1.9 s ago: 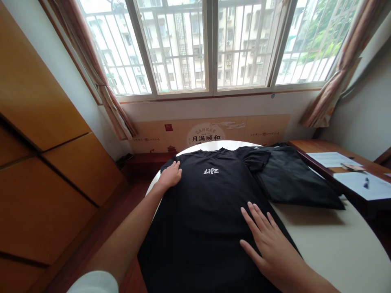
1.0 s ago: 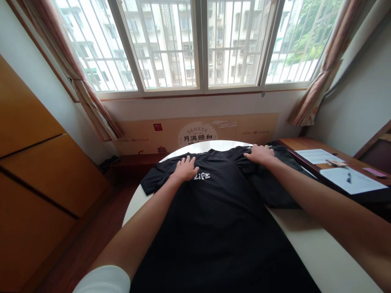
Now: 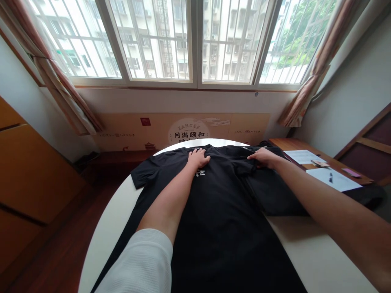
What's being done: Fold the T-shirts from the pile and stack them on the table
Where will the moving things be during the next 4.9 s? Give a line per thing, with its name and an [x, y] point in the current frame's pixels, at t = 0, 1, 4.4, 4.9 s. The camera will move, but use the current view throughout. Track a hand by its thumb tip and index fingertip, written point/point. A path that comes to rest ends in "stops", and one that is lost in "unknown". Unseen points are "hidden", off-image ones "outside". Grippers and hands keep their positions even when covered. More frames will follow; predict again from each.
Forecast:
black T-shirt with white and yellow print: [209, 210] [194, 220] [192, 204] [190, 204]
left hand: [210, 156]/[206, 150] [203, 184]/[205, 185] [202, 146]/[201, 144] [199, 155]/[198, 154]
right hand: [246, 159]/[250, 157] [220, 141]/[224, 144] [210, 279]/[198, 234] [219, 286]/[202, 237]

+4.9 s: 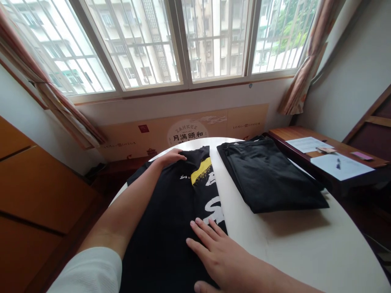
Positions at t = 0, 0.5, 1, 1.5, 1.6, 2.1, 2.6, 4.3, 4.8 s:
black T-shirt with white and yellow print: [180, 208] [181, 207] [182, 207] [193, 203] [193, 202] [196, 202] [194, 204] [193, 215] [193, 215]
right hand: [198, 290]/[185, 241] outside/[185, 243] outside/[185, 242] [207, 268]/[195, 247] [207, 266]/[195, 247] [209, 261]/[199, 244] [203, 271]/[188, 245] unknown

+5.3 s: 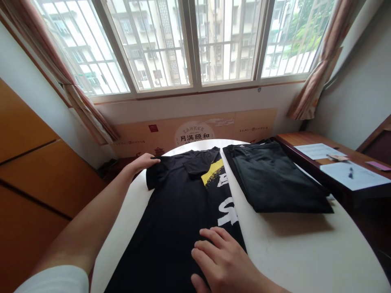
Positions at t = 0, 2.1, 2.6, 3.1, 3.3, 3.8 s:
black T-shirt with white and yellow print: [188, 212] [205, 223] [205, 223] [207, 217] [207, 214] [205, 203]
right hand: [193, 275]/[193, 263] [206, 212]/[206, 211] [206, 167]/[213, 162] [211, 163]/[213, 152] [214, 162]/[217, 153] [218, 155]/[218, 149]

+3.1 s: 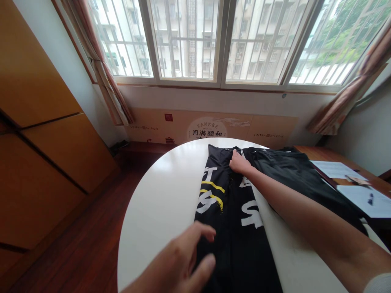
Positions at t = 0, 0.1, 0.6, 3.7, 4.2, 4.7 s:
black T-shirt with white and yellow print: [229, 212] [228, 209] [226, 198] hidden hidden [237, 236]
left hand: [210, 227]/[211, 217] [210, 179]/[208, 175] [211, 147]/[208, 146] unknown
right hand: [231, 160]/[234, 150] [235, 160]/[237, 152] [238, 153]/[238, 148] [226, 241]/[222, 221] unknown

